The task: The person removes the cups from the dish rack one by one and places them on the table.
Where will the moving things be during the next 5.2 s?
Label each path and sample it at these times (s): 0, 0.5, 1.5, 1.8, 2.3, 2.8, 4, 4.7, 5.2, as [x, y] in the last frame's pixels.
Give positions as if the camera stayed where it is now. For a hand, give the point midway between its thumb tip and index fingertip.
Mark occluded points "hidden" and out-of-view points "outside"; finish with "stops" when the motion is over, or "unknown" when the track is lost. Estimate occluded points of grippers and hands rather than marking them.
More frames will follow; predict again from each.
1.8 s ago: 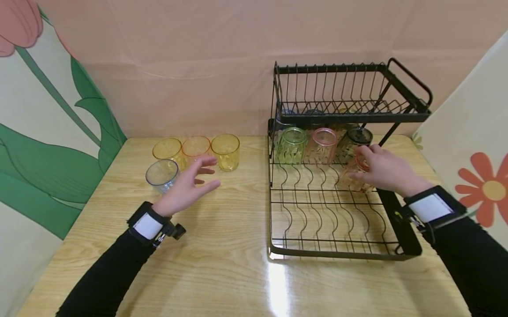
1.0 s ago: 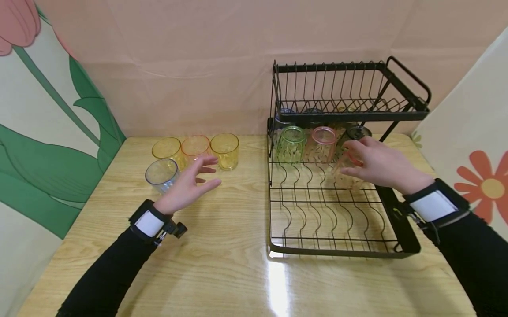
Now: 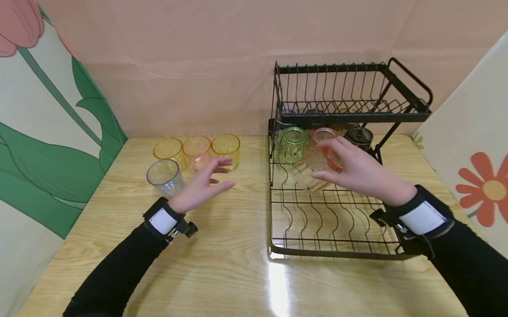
coral patterned glass cup: [317, 169] [303, 165] [281, 167] [279, 168] [268, 172] [238, 168] [203, 180] stops
left hand: [246, 171] [266, 163] [283, 160] [281, 162] [271, 166] [247, 164] [224, 176] [222, 174] [221, 173]
right hand: [328, 161] [318, 159] [301, 159] [300, 159] [301, 164] [314, 162] [320, 163] stops

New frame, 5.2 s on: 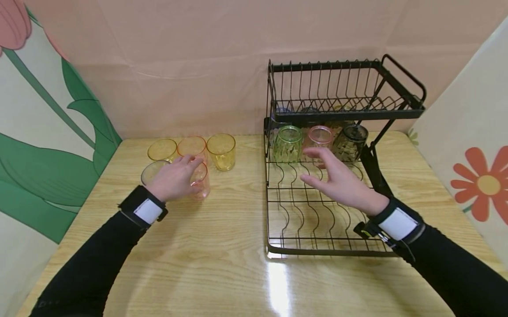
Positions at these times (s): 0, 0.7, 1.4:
coral patterned glass cup: [197, 180] [196, 179] [186, 173]
left hand: [216, 173] [219, 172] [245, 176]
right hand: [315, 163] [312, 162] [293, 135]

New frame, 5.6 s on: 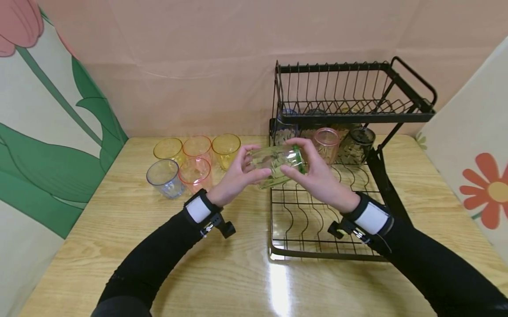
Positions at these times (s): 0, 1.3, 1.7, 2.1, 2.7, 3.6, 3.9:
green glass cup: [277, 165] [236, 168] [232, 175] [233, 177] [232, 178] [231, 175] [230, 174]
left hand: [278, 157] [253, 163] [255, 171] [255, 175] [254, 176] [257, 173] [266, 172]
right hand: [297, 155] [320, 155] [322, 156] [322, 157] [322, 157] [329, 148] [333, 137]

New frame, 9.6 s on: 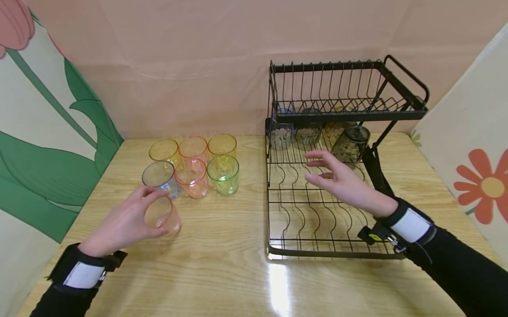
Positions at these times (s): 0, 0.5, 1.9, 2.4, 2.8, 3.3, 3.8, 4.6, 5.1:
pale pink glass cup: [164, 217] [161, 218] [160, 209] [153, 205] stops
dark gray glass cup: [350, 144] [350, 144] [350, 144] [347, 146] [345, 146] [344, 145] [343, 145] [343, 143] [329, 151]
left hand: [181, 212] [179, 212] [171, 205] [217, 188] [246, 188] [258, 194] [260, 197] [260, 198] [263, 193]
right hand: [319, 165] [316, 165] [318, 170] [339, 145] [352, 131] [358, 130] [356, 129] [354, 130] [336, 134]

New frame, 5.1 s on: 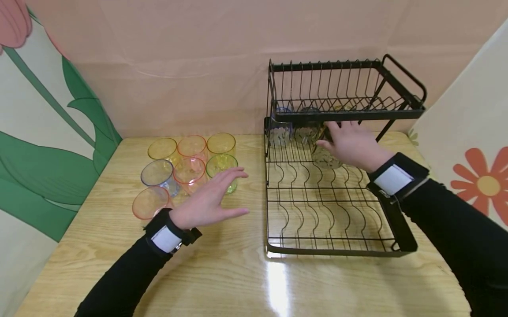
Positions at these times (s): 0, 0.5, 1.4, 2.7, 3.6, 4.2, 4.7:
dark gray glass cup: [328, 151] [301, 166] [283, 163] [255, 181] [199, 209] [195, 210] [194, 209]
left hand: [261, 192] [264, 174] [276, 156] [256, 175] [216, 208] [215, 206] [214, 203]
right hand: [335, 133] [309, 149] [304, 145] [300, 161] [315, 155] stops

